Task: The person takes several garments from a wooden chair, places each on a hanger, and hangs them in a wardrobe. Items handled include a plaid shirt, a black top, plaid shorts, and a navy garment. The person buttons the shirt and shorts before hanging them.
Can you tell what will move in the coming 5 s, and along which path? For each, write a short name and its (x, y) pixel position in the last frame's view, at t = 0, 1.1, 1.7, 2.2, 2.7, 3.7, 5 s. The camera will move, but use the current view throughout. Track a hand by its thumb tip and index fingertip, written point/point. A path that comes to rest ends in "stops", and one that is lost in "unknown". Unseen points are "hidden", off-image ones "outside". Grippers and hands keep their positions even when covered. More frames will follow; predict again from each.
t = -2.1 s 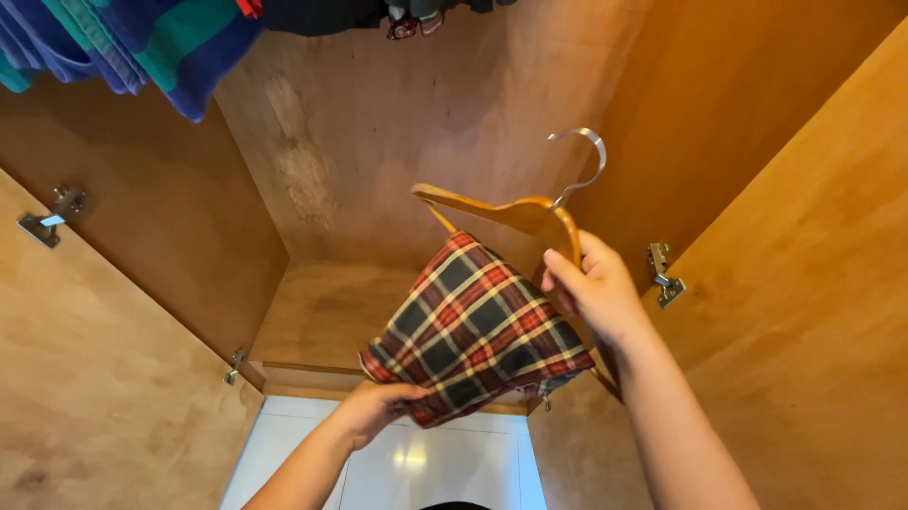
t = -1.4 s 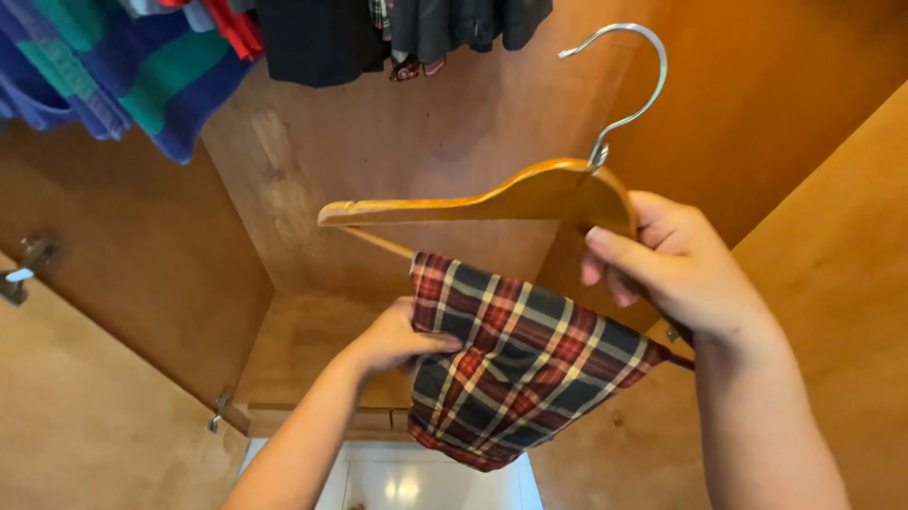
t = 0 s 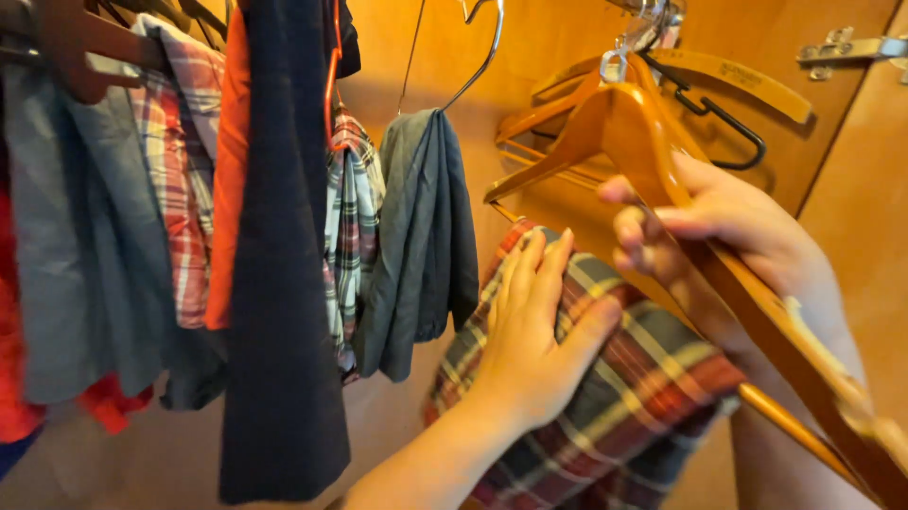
red and dark green plaid garment: (596, 375) (496, 223) (467, 254) (457, 241) stops
plain wooden hanger: (624, 149) (497, 46) (458, 143) stops
wooden hanger with white sticker: (582, 106) (582, 106) (582, 106) (582, 106) hidden hidden (609, 111)
left hand: (608, 307)/(566, 236) (462, 167)/(433, 171) (445, 284)/(433, 280) outside outside outside (598, 253)/(597, 247)
right hand: (669, 225)/(618, 190) (468, 75)/(452, 60) (427, 297)/(417, 291) outside outside outside (655, 177)/(687, 178)

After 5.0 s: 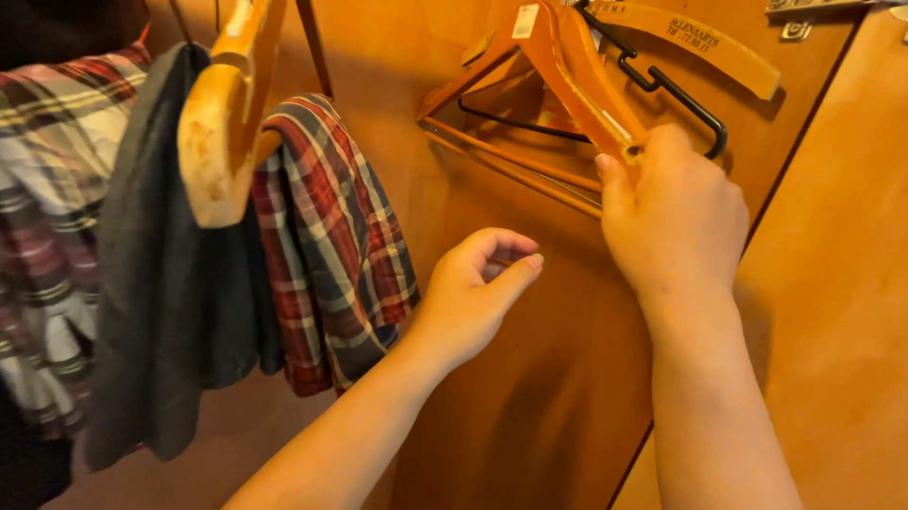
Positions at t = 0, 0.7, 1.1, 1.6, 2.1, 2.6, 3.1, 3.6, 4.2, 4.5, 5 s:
wooden hanger with white sticker: (546, 64) (529, 249) (580, 485) outside hidden hidden hidden hidden outside hidden outside
left hand: (534, 262)/(534, 253) (520, 389)/(515, 363) (455, 476)/(446, 474) outside outside outside outside outside outside unknown
right hand: (609, 164)/(649, 167) (583, 454)/(612, 444) outside unknown

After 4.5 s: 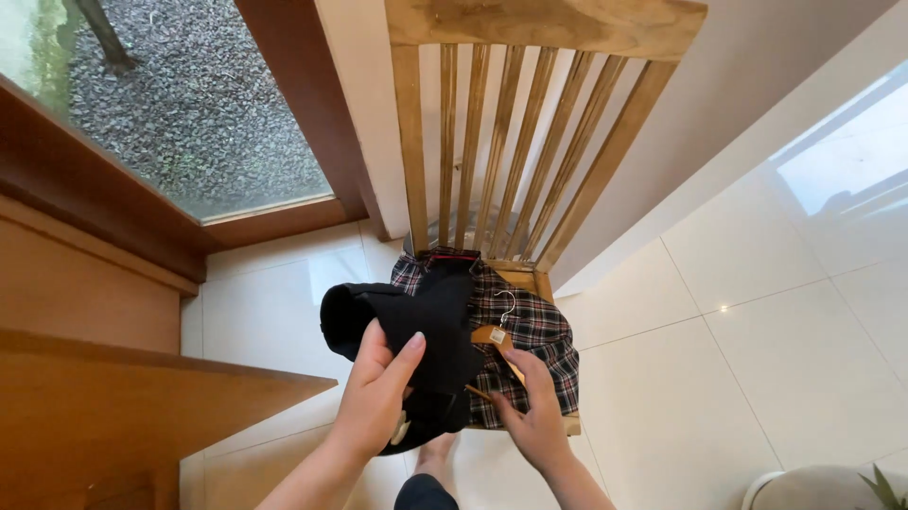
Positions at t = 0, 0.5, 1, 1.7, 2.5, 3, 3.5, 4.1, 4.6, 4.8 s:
black garment: (411, 340) outside outside outside outside outside outside outside outside outside
left hand: (417, 336)/(421, 305) (378, 475)/(385, 428) outside outside outside outside outside outside outside outside
right hand: (495, 392)/(507, 355) outside outside outside outside outside outside outside outside outside

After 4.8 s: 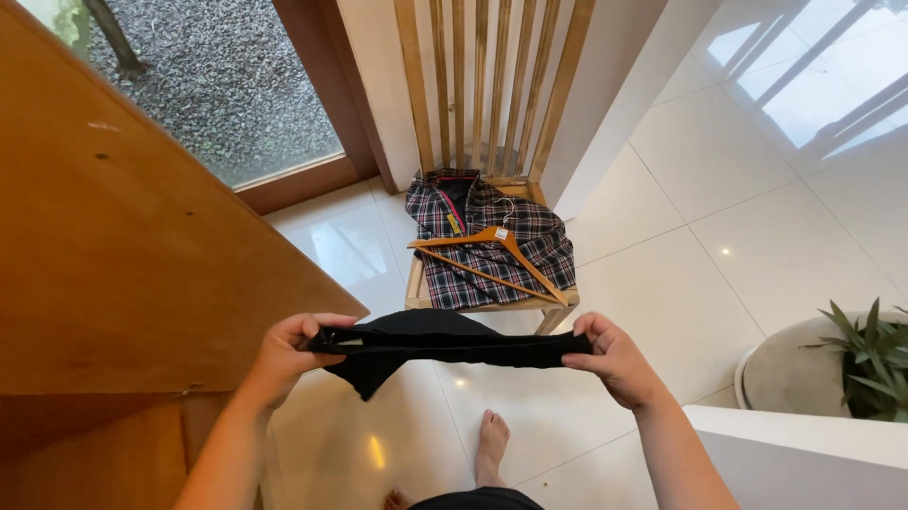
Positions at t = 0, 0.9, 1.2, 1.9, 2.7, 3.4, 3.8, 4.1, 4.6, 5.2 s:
wooden hanger with white sticker: (498, 245) (498, 245) (498, 245) (494, 254) (513, 214) (422, 286) (276, 378) (148, 465) outside outside
black garment: (440, 344) (512, 292) (521, 288) (505, 271) (503, 259) (369, 355) (222, 501) outside outside outside
left hand: (348, 359)/(316, 347) (518, 346)/(530, 321) (498, 289)/(465, 239) (446, 264)/(444, 249) (447, 243)/(433, 247) (360, 394)/(343, 401) outside/(104, 486) outside outside outside
right hand: (562, 361)/(573, 333) (520, 321)/(529, 298) (549, 302)/(547, 283) (525, 272)/(524, 265) (534, 248)/(528, 241) (388, 342)/(378, 305) (244, 456)/(234, 420) outside outside/(15, 487) outside

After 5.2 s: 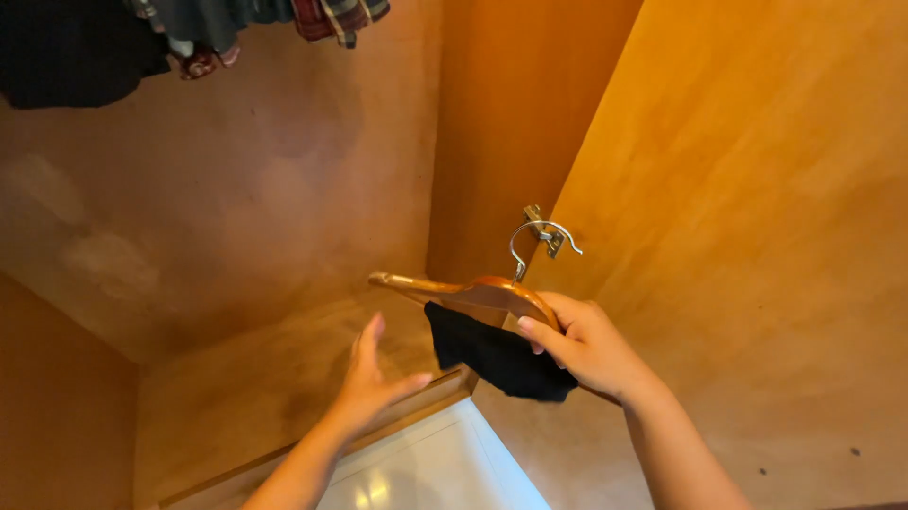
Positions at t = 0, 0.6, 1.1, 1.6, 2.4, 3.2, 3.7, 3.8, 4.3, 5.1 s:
wooden hanger with white sticker: (497, 300) (549, 255) (484, 172) (451, 50) outside outside hidden hidden hidden hidden
black garment: (497, 354) (506, 385) (490, 323) (395, 176) outside (394, 63) stops
left hand: (425, 379)/(376, 317) (415, 346)/(389, 282) (413, 297)/(413, 297) (459, 178)/(475, 121) outside (425, 16)/outside (494, 326)/(516, 303) (495, 374)/(509, 370) outside outside
right hand: (524, 319)/(539, 341) (592, 268)/(581, 267) (504, 178)/(525, 156) (433, 151)/(441, 105) outside outside (516, 320)/(524, 300) (531, 398)/(527, 380) outside outside

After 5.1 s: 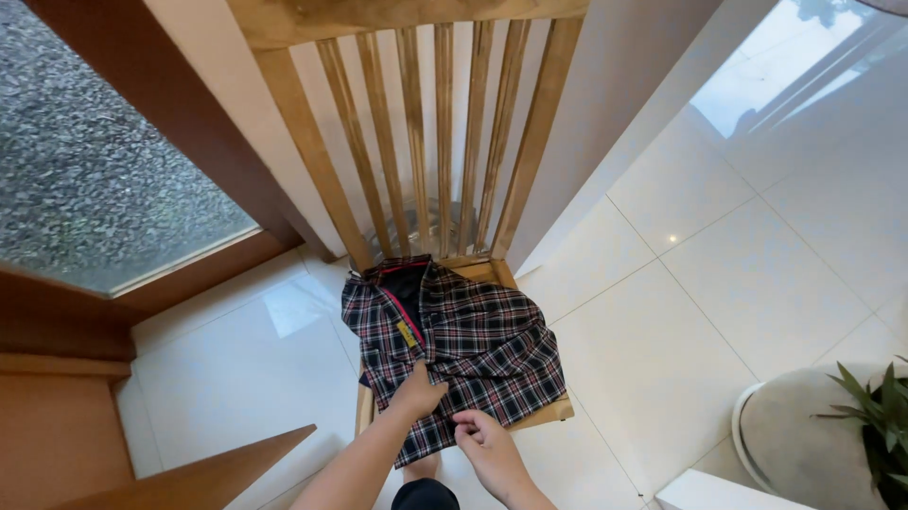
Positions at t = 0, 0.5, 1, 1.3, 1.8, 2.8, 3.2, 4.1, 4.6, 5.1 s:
dark plaid shorts: (454, 344) (456, 348) (474, 506) outside outside outside hidden outside outside hidden
left hand: (445, 382)/(419, 359) (459, 338)/(442, 364) outside outside outside outside unknown
right hand: (458, 431)/(451, 419) (480, 418)/(475, 401) (479, 473)/(447, 444) (489, 507)/(471, 501) outside outside unknown

